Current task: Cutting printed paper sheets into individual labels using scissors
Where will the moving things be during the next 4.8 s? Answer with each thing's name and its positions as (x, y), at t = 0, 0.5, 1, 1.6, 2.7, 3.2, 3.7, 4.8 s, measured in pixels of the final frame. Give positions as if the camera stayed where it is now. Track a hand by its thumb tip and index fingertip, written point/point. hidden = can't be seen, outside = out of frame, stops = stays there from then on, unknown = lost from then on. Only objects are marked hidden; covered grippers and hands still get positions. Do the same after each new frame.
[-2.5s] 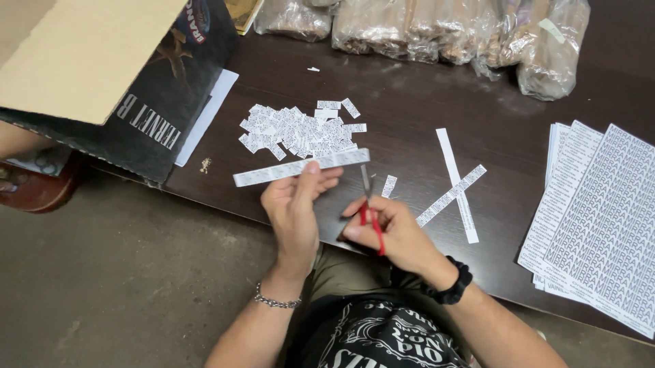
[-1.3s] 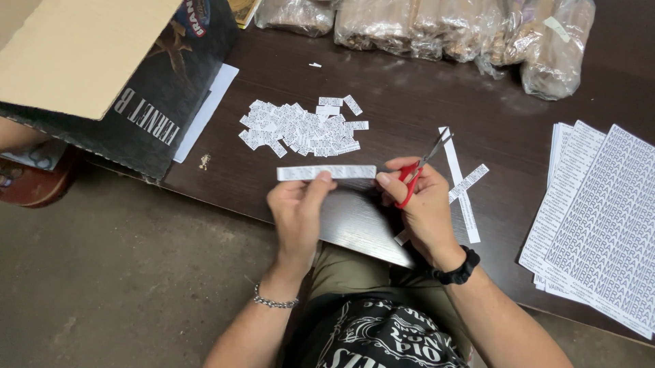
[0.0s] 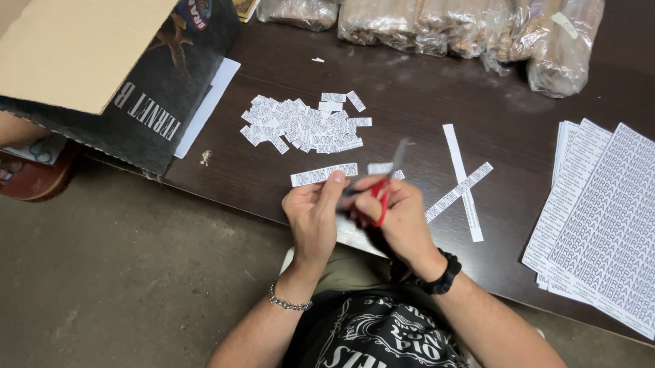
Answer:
red-handled scissors: (386, 184) (403, 179) (361, 200) (357, 198) (530, 270) (514, 276) (469, 265) (408, 222)
printed paper strip: (324, 175) (336, 162) (354, 170) (336, 167) hidden hidden hidden hidden
printed paper strip: (458, 191) (458, 191) (458, 191) (458, 191) (458, 191) (475, 226) (409, 238) (360, 190)
pile of cut paper labels: (302, 124) (302, 124) (302, 124) (302, 124) (296, 123) (287, 120) stops
left hand: (340, 175)/(346, 179) (327, 167)/(334, 177) (348, 172)/(356, 183) (345, 169)/(354, 177) (384, 187)/(353, 125) (407, 265)/(417, 260) (354, 232)/(369, 233) (393, 174)/(391, 187)
right hand: (351, 199)/(354, 185) (370, 186)/(372, 173) (324, 219)/(332, 219) (337, 212)/(337, 215) (555, 292)/(490, 288) (468, 283)/(486, 245) (438, 252)/(446, 255) (383, 249)/(385, 238)

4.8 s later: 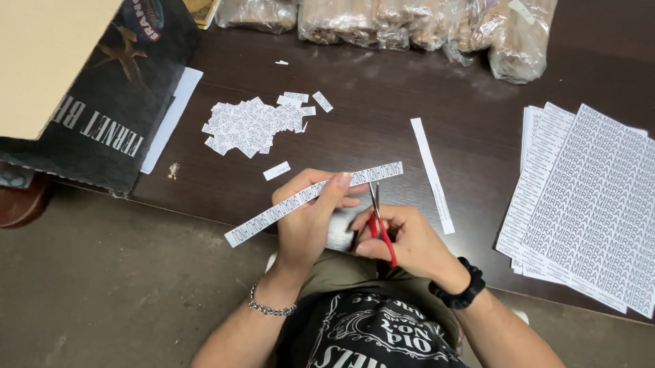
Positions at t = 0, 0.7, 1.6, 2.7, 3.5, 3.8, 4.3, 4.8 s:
red-handled scissors: (378, 220) (359, 206) (369, 192) (370, 183) (345, 205) (345, 205) (381, 175) (352, 209)
printed paper strip: (314, 194) (300, 191) (282, 176) (291, 188) (320, 174) (321, 176) (313, 184) (318, 165)
left hand: (351, 174)/(353, 186) (341, 174)/(341, 186) (301, 167)/(306, 173) (326, 176)/(326, 176) (327, 175)/(333, 185) (326, 175)/(332, 187) (329, 181)/(336, 175) (308, 169)/(317, 176)
right hand: (354, 249)/(356, 237) (334, 231)/(336, 223) (349, 213)/(348, 196) (336, 199)/(337, 185) (324, 230)/(323, 218) (319, 226)/(319, 219) (342, 189)/(353, 164) (330, 231)/(327, 208)

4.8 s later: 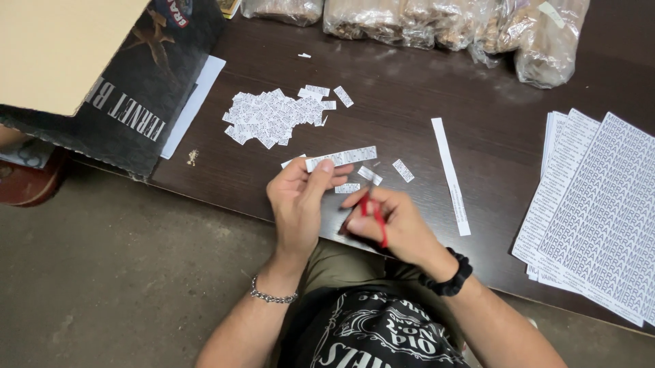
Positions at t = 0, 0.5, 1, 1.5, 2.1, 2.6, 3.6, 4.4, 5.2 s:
red-handled scissors: (370, 204) (362, 201) (363, 206) (490, 261) (480, 265) (489, 310) (525, 195) (402, 208) (429, 182)
printed paper strip: (341, 158) (355, 168) (331, 164) (342, 176) hidden hidden hidden hidden hidden
printed paper strip: (450, 177) (450, 177) (450, 177) (450, 177) (459, 174) (435, 224) (394, 180) (362, 182) (338, 173)
left hand: (332, 161)/(339, 169) (348, 169)/(352, 181) (336, 165)/(338, 178) (412, 276)/(409, 202) (382, 224)/(386, 152) (434, 264)/(438, 254) (408, 190)/(414, 187) (399, 182)/(401, 190) (380, 176)/(389, 174)
right hand: (348, 225)/(346, 202) (334, 221)/(333, 213) (362, 206)/(339, 231) (516, 284)/(457, 290) (443, 283)/(464, 227) (474, 298)/(476, 287) (471, 198)/(478, 184) (374, 230)/(374, 223) (390, 190)/(396, 177)

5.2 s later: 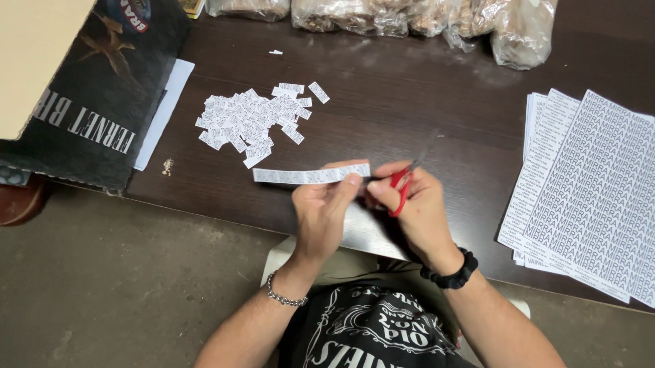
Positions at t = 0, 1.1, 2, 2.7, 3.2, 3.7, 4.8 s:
red-handled scissors: (407, 176) (365, 198) (424, 164) (364, 199) (393, 176) (393, 180) (360, 197)
printed paper strip: (311, 175) (324, 174) (327, 173) (342, 171) (327, 175) (339, 162) (327, 162)
left hand: (355, 174)/(365, 171) (350, 167)/(352, 173) (335, 173)/(337, 174) (349, 169)/(358, 183) (348, 172)/(355, 171) (326, 168)/(334, 174) (335, 161)/(337, 173)
right hand: (369, 187)/(374, 172) (338, 221)/(338, 215) (387, 170)/(393, 153) (337, 222)/(336, 213) (357, 190)/(360, 170) (363, 197)/(359, 181) (363, 190)/(338, 219)

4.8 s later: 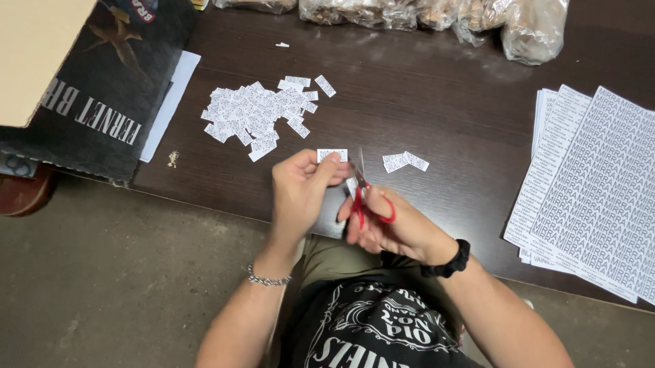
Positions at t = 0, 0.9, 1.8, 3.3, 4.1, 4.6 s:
red-handled scissors: (364, 191) (512, 176) outside outside outside (594, 171)
MIRRA printed sheet: (600, 191) (600, 191) outside outside (600, 182) (426, 129)
left hand: (340, 155)/(341, 167) (448, 266)/(446, 197) (501, 299)/(528, 239) (495, 144)/(560, 200) (443, 197)/(441, 210) (367, 194)/(375, 202)
right hand: (367, 185)/(342, 213) (525, 176)/(476, 152) (648, 297)/outside outside outside (529, 162)/(553, 147)

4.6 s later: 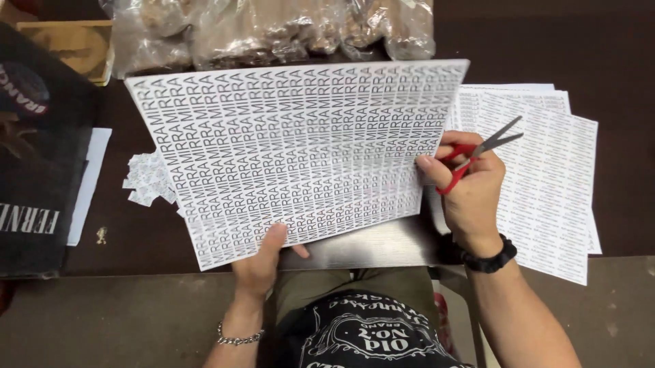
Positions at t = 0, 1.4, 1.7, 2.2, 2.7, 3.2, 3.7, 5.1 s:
red-handled scissors: (474, 153) (351, 213) (349, 213) (348, 214) (350, 216) (352, 214) (350, 216) (358, 214)
MIRRA printed sheet: (302, 158) (167, 141) (168, 143) (170, 144) (171, 145) (177, 152) (176, 156) (194, 174)
left hand: (285, 226)/(296, 231) (231, 194)/(247, 205) (230, 196)/(247, 207) (229, 199)/(245, 210) (228, 203)/(245, 216) (237, 208)/(256, 227) (240, 216)/(258, 237) (249, 239)/(263, 263)
right hand: (420, 159)/(438, 139) (328, 237)/(326, 217) (325, 238)/(323, 218) (325, 239)/(323, 220) (321, 237)/(322, 229) (322, 233)/(321, 227) (321, 231)/(320, 231) (325, 237)/(329, 229)

